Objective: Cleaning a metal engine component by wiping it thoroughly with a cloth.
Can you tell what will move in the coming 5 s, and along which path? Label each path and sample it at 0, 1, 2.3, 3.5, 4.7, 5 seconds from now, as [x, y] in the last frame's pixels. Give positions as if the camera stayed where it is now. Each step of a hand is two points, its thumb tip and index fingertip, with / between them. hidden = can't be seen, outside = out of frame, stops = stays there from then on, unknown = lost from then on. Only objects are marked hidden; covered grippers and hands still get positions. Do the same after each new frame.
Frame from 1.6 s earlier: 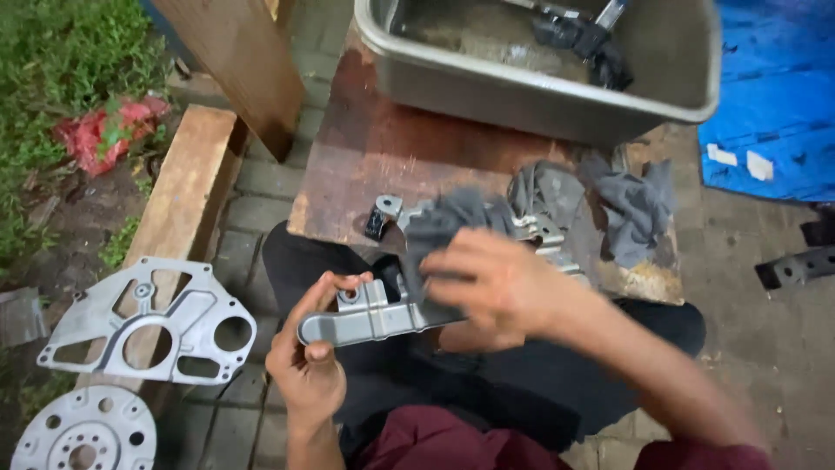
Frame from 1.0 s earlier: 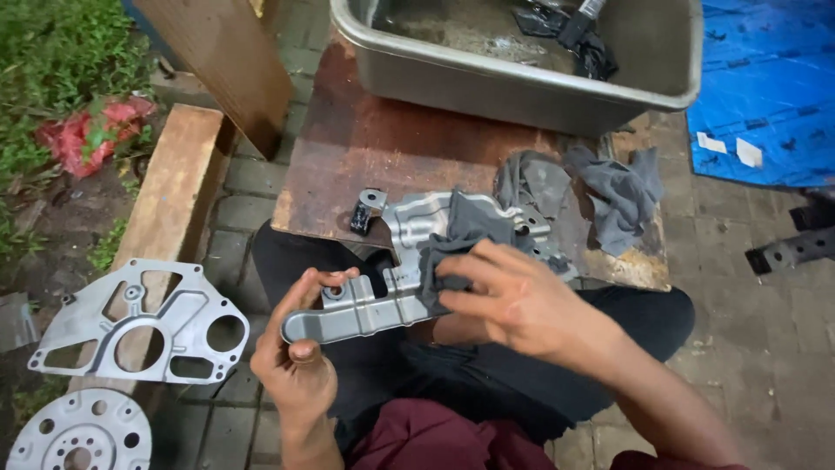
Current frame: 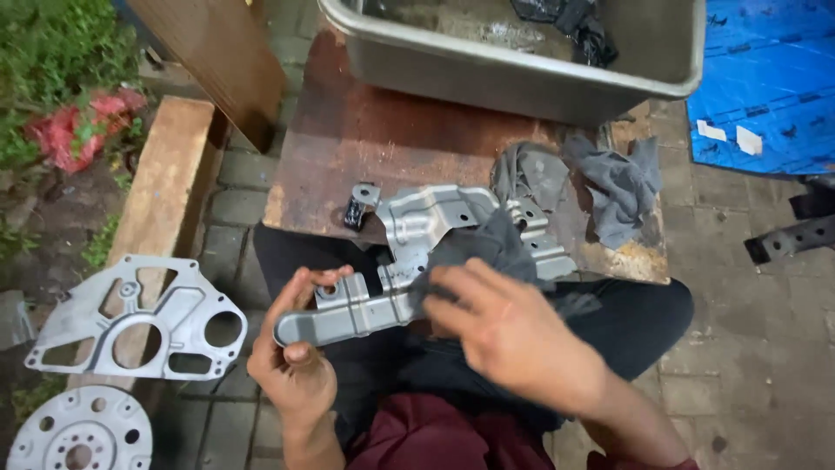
long silver stamped metal engine bracket: [415, 261] [416, 264] [436, 181] [454, 212] [474, 228] [477, 227]
dark grey wiping cloth: [480, 251] [491, 245] [745, 309] [542, 209] [493, 235] [509, 207]
left hand: [301, 352]/[306, 273] [305, 357]/[309, 280] [249, 157]/[294, 147] [303, 341]/[323, 268] [307, 354]/[301, 284] [314, 353]/[311, 291]
right hand: [448, 322]/[434, 300] [438, 306]/[431, 298] [834, 323]/[808, 303] [607, 203]/[648, 190] [504, 200]/[529, 175] [513, 192]/[535, 169]

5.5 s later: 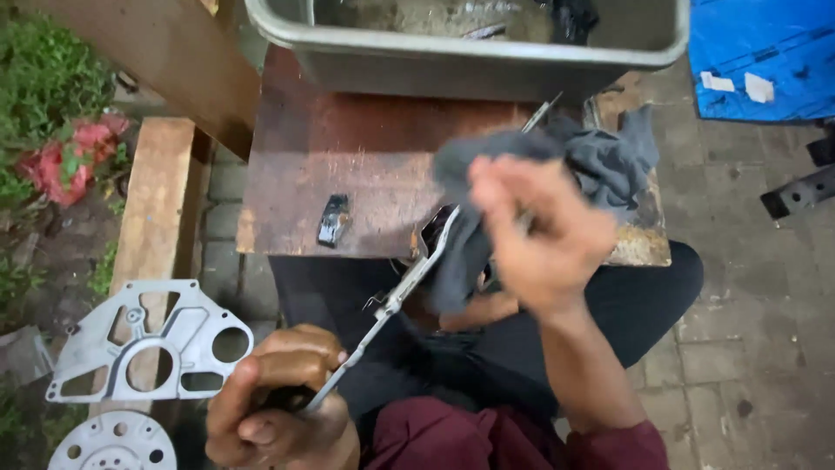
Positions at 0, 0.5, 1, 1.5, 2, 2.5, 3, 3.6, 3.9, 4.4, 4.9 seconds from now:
long silver stamped metal engine bracket: [434, 252] [430, 266] [418, 293] [403, 307] [406, 301] [394, 316] [388, 324] [398, 296] [410, 277] [418, 253] [421, 253]
dark grey wiping cloth: [467, 209] [459, 216] [458, 229] [450, 220] [446, 218] [454, 226] [452, 233] [446, 223] [464, 203] [507, 166] [499, 164]
left hand: [262, 429]/[251, 373] [278, 438]/[254, 390] [284, 444]/[265, 396] [268, 458]/[264, 383] [280, 452]/[286, 366] [297, 441]/[277, 357] [284, 449]/[262, 364] [254, 425]/[235, 353] [236, 398]/[224, 340] [224, 381]/[219, 333] [213, 395]/[225, 343]
right hand: [459, 227]/[473, 208] [475, 195]/[490, 181] [459, 228]/[461, 220] [438, 241]/[449, 228] [429, 251]/[439, 239] [434, 250]/[443, 242] [428, 258]/[433, 254] [444, 231]/[446, 234] [445, 213]/[447, 208] [517, 131]/[523, 139] [506, 155]/[511, 153]

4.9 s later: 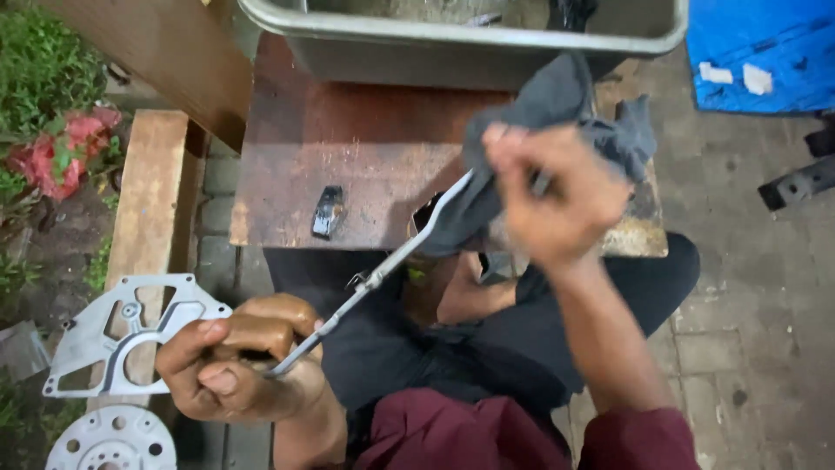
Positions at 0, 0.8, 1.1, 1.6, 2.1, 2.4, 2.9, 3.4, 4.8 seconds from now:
dark grey wiping cloth: [502, 144] [476, 144] [450, 199] [474, 127] [605, 126] [523, 158] [514, 153] [518, 155] [526, 155]
left hand: [205, 379]/[216, 326] [213, 390]/[202, 339] [219, 392]/[210, 344] [219, 397]/[211, 340] [185, 385]/[177, 323] [186, 374]/[179, 310] [186, 360]/[172, 315] [197, 372]/[183, 325] [203, 380]/[188, 344]
right hand: [509, 134]/[515, 132] [481, 136]/[481, 136] [471, 151]/[470, 146] [446, 163]/[454, 151] [689, 93]/[728, 91] [508, 131]/[545, 90] [533, 93]/[545, 88] [533, 85]/[557, 75] [529, 72]/[583, 61]

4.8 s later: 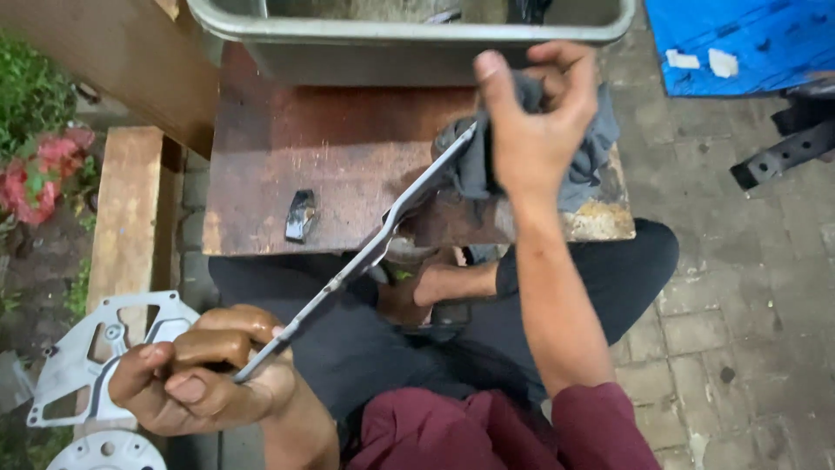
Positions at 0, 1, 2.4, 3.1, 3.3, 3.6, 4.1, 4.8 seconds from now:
long silver stamped metal engine bracket: [385, 235] [388, 233] [386, 235] [364, 219] [344, 221] [345, 245] [337, 268] [383, 217]
dark grey wiping cloth: [485, 146] [484, 151] [542, 141] [430, 187] [426, 192] [416, 203] [373, 215] [362, 250]
left hand: [171, 384]/[155, 350] [180, 380]/[164, 347] [146, 376]/[132, 335] [151, 380]/[135, 327] [158, 375]/[145, 333] [175, 402]/[154, 357] [197, 416]/[169, 372] [229, 432]/[196, 414]
right hand: [479, 66]/[530, 52] [485, 71]/[536, 52] [557, 133]/[593, 104] [410, 207]/[398, 178] [369, 264]/[350, 237] [361, 277]/[332, 245] [357, 278]/[339, 261] [365, 315]/[339, 300]

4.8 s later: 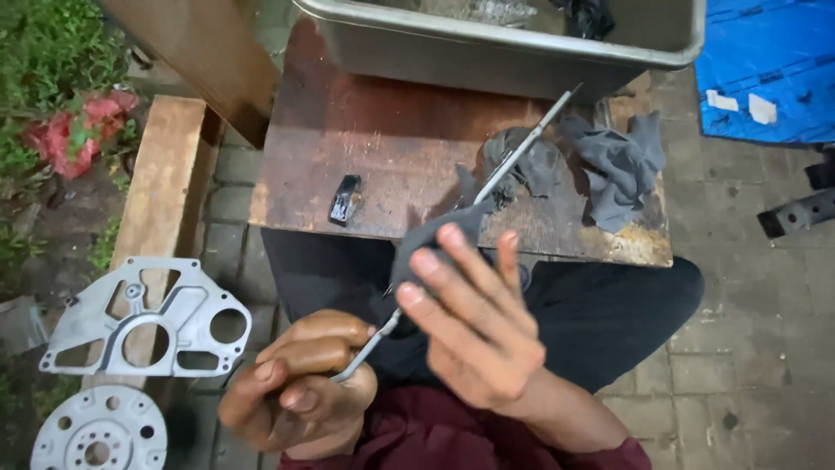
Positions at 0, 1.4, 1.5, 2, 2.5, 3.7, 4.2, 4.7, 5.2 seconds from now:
long silver stamped metal engine bracket: [472, 206] [450, 231] [453, 226] [449, 221] [457, 226] [453, 237] [461, 241] [455, 252] [471, 253]
dark grey wiping cloth: [431, 238] [382, 297] [368, 305] [380, 298] [389, 298] [373, 319] [382, 322] [439, 338] [388, 330]
left hand: [300, 391]/[277, 368] [299, 363]/[277, 352] [300, 362]/[272, 359] [319, 374]/[269, 393] [326, 395]/[278, 409] [335, 370]/[291, 368] [341, 380]/[301, 391] [326, 397]/[288, 401] [329, 409]/[294, 406]
right hand: [422, 301]/[405, 282] [402, 293]/[413, 267] [399, 309]/[404, 287] [411, 298]/[411, 283] [411, 295]/[415, 275] [407, 321]/[407, 312] [403, 323]/[409, 311] [461, 344]/[470, 328] [392, 353]/[411, 342]

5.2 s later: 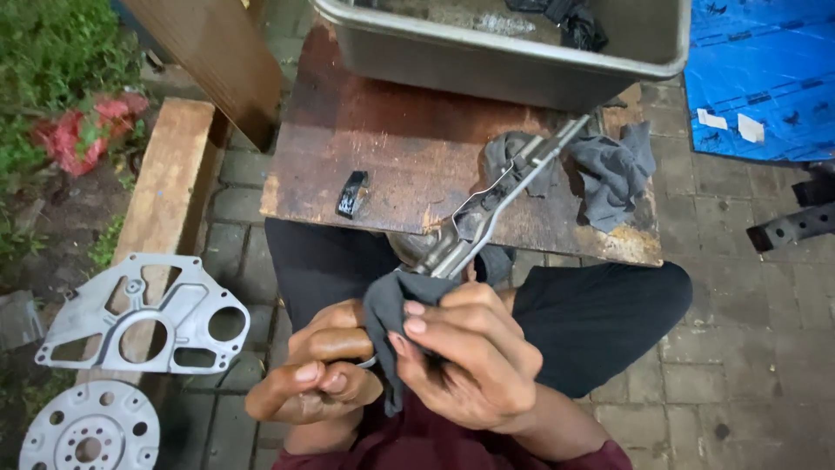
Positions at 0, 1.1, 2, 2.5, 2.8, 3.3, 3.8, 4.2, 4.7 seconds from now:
dark grey wiping cloth: [391, 311] [420, 315] [474, 292] [419, 317] [463, 289] [434, 277] [423, 282] [440, 286] [428, 339]
left hand: [335, 379]/[305, 372] [361, 374]/[322, 373] [337, 368]/[302, 370] [324, 362]/[289, 366] [320, 365]/[283, 369] [333, 370]/[295, 374] [334, 371]/[297, 370] [336, 371]/[299, 379] [332, 372]/[294, 382]
right hand: [394, 334]/[413, 321] [418, 337]/[426, 340] [478, 321]/[493, 312] [434, 302]/[441, 287] [470, 293]/[479, 272] [440, 298]/[435, 283] [442, 298]/[439, 276] [456, 294]/[453, 275] [451, 287]/[453, 260]

